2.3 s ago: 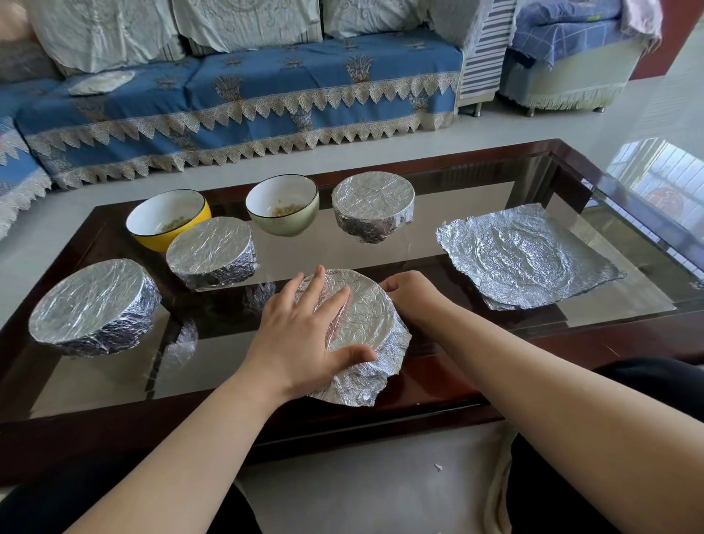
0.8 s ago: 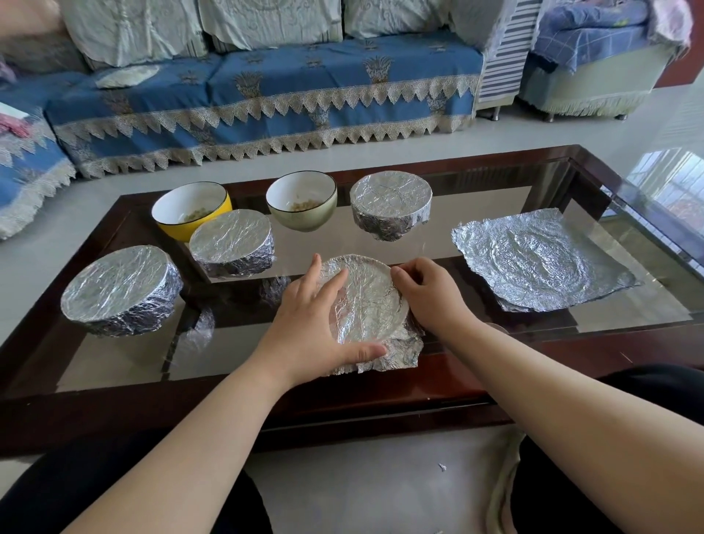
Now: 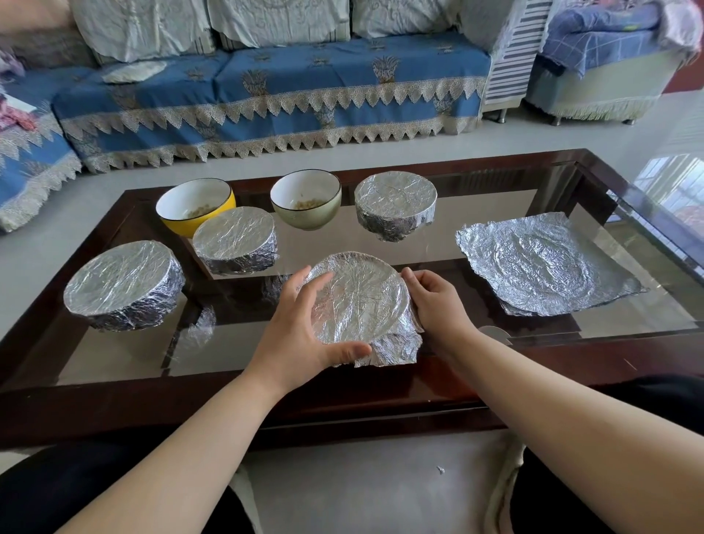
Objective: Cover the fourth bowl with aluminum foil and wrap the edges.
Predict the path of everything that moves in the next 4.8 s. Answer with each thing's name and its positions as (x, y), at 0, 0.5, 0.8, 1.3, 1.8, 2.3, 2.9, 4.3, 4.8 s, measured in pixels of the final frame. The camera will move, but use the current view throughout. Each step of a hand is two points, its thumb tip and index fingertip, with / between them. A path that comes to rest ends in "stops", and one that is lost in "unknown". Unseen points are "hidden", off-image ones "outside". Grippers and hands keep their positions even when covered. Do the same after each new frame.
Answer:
left hand: (368, 352)/(335, 270) (368, 348)/(333, 269) (381, 329)/(322, 268) (372, 345)/(321, 265) (371, 345)/(325, 266) (379, 337)/(320, 267) (373, 333)/(307, 253) (374, 334)/(313, 261) (369, 335)/(310, 282)
right hand: (401, 269)/(396, 291) (392, 288)/(395, 281) (390, 256)/(394, 279) (400, 273)/(388, 278) (397, 272)/(395, 285) (403, 293)/(392, 281) (392, 264)/(384, 261) (395, 278)/(399, 274) (386, 266)/(387, 271)

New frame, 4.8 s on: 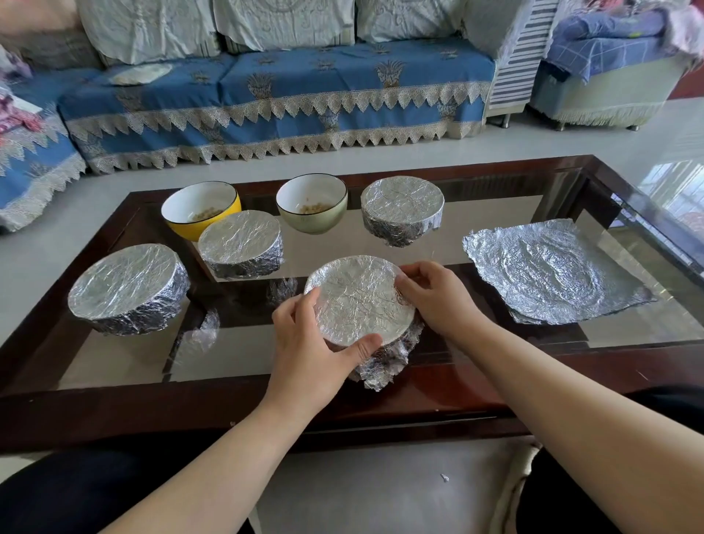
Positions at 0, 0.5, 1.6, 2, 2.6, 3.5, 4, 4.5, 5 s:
left hand: (378, 343)/(317, 287) (388, 349)/(341, 265) (387, 348)/(337, 268) (392, 345)/(337, 265) (389, 345)/(339, 263) (392, 347)/(337, 265) (381, 315)/(342, 264) (391, 344)/(358, 272) (389, 329)/(351, 271)
right hand: (394, 272)/(394, 277) (407, 272)/(403, 270) (404, 277)/(403, 278) (408, 276)/(405, 288) (407, 273)/(402, 298) (411, 266)/(390, 292) (375, 280)/(380, 255) (383, 273)/(381, 254) (415, 281)/(399, 274)

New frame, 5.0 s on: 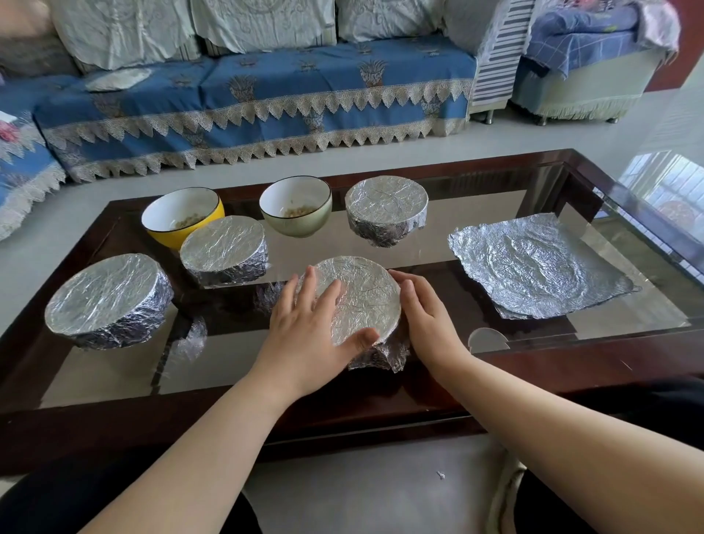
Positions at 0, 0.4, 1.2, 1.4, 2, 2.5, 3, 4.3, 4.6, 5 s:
left hand: (374, 332)/(337, 274) (371, 324)/(333, 271) (375, 325)/(333, 269) (375, 324)/(333, 270) (356, 313)/(316, 258) (359, 336)/(319, 260) (366, 338)/(325, 263) (367, 334)/(329, 269) (377, 322)/(324, 272) (377, 319)/(322, 271)
right hand: (401, 281)/(385, 275) (400, 285)/(395, 301) (398, 289)/(388, 285) (403, 296)/(386, 280) (386, 267)/(381, 277) (383, 294)/(386, 271) (402, 293)/(396, 282) (422, 287)/(407, 281) (414, 289)/(403, 288) (406, 291)/(402, 295)

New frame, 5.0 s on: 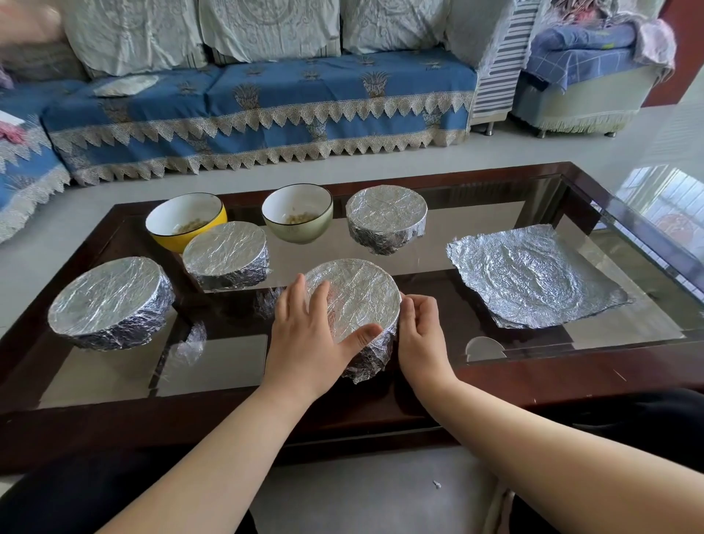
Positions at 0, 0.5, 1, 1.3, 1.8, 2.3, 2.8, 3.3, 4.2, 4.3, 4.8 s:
left hand: (374, 326)/(322, 277) (375, 323)/(320, 275) (374, 323)/(320, 274) (376, 324)/(320, 275) (377, 323)/(317, 273) (356, 308)/(314, 274) (356, 320)/(316, 261) (365, 330)/(321, 265) (370, 329)/(319, 266) (372, 326)/(318, 265) (367, 336)/(307, 268)
right hand: (404, 299)/(400, 302) (403, 292)/(399, 300) (396, 296)/(401, 294) (412, 296)/(404, 291) (409, 309)/(386, 299) (386, 288)/(376, 282) (390, 282)/(387, 278) (401, 292)/(394, 292) (392, 297)/(395, 291) (407, 307)/(393, 293) (391, 293)/(381, 275)

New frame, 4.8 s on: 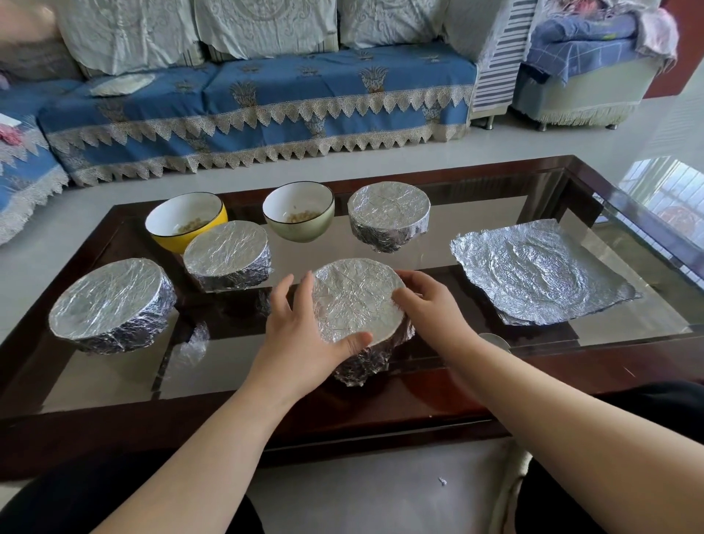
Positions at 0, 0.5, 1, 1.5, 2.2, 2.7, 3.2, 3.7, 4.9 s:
left hand: (372, 336)/(310, 268) (372, 338)/(331, 266) (379, 346)/(330, 267) (377, 346)/(330, 266) (378, 345)/(330, 266) (383, 347)/(328, 266) (384, 336)/(317, 270) (369, 339)/(311, 268) (369, 340)/(313, 266)
right hand: (395, 291)/(385, 274) (395, 286)/(395, 280) (406, 290)/(394, 280) (400, 286)/(397, 290) (395, 287)/(391, 284) (408, 286)/(389, 292) (396, 283)/(389, 275) (401, 289)/(385, 274) (396, 298)/(394, 296)

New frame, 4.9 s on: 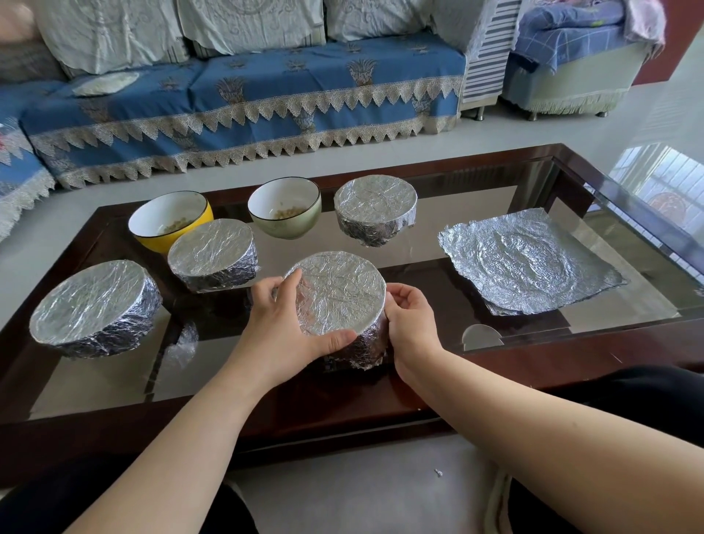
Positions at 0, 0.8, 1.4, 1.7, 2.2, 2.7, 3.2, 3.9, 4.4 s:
left hand: (355, 335)/(298, 263) (308, 268)/(274, 241) (367, 338)/(301, 256) (366, 338)/(302, 257) (372, 334)/(307, 257) (368, 334)/(308, 261) (368, 333)/(308, 262) (374, 318)/(296, 265) (360, 334)/(295, 265)
right hand: (384, 292)/(382, 290) (401, 262)/(389, 263) (379, 294)/(378, 265) (383, 299)/(377, 290) (388, 292)/(380, 298) (387, 285)/(379, 301) (384, 295)/(379, 293) (394, 302)/(373, 287) (384, 296)/(377, 296)

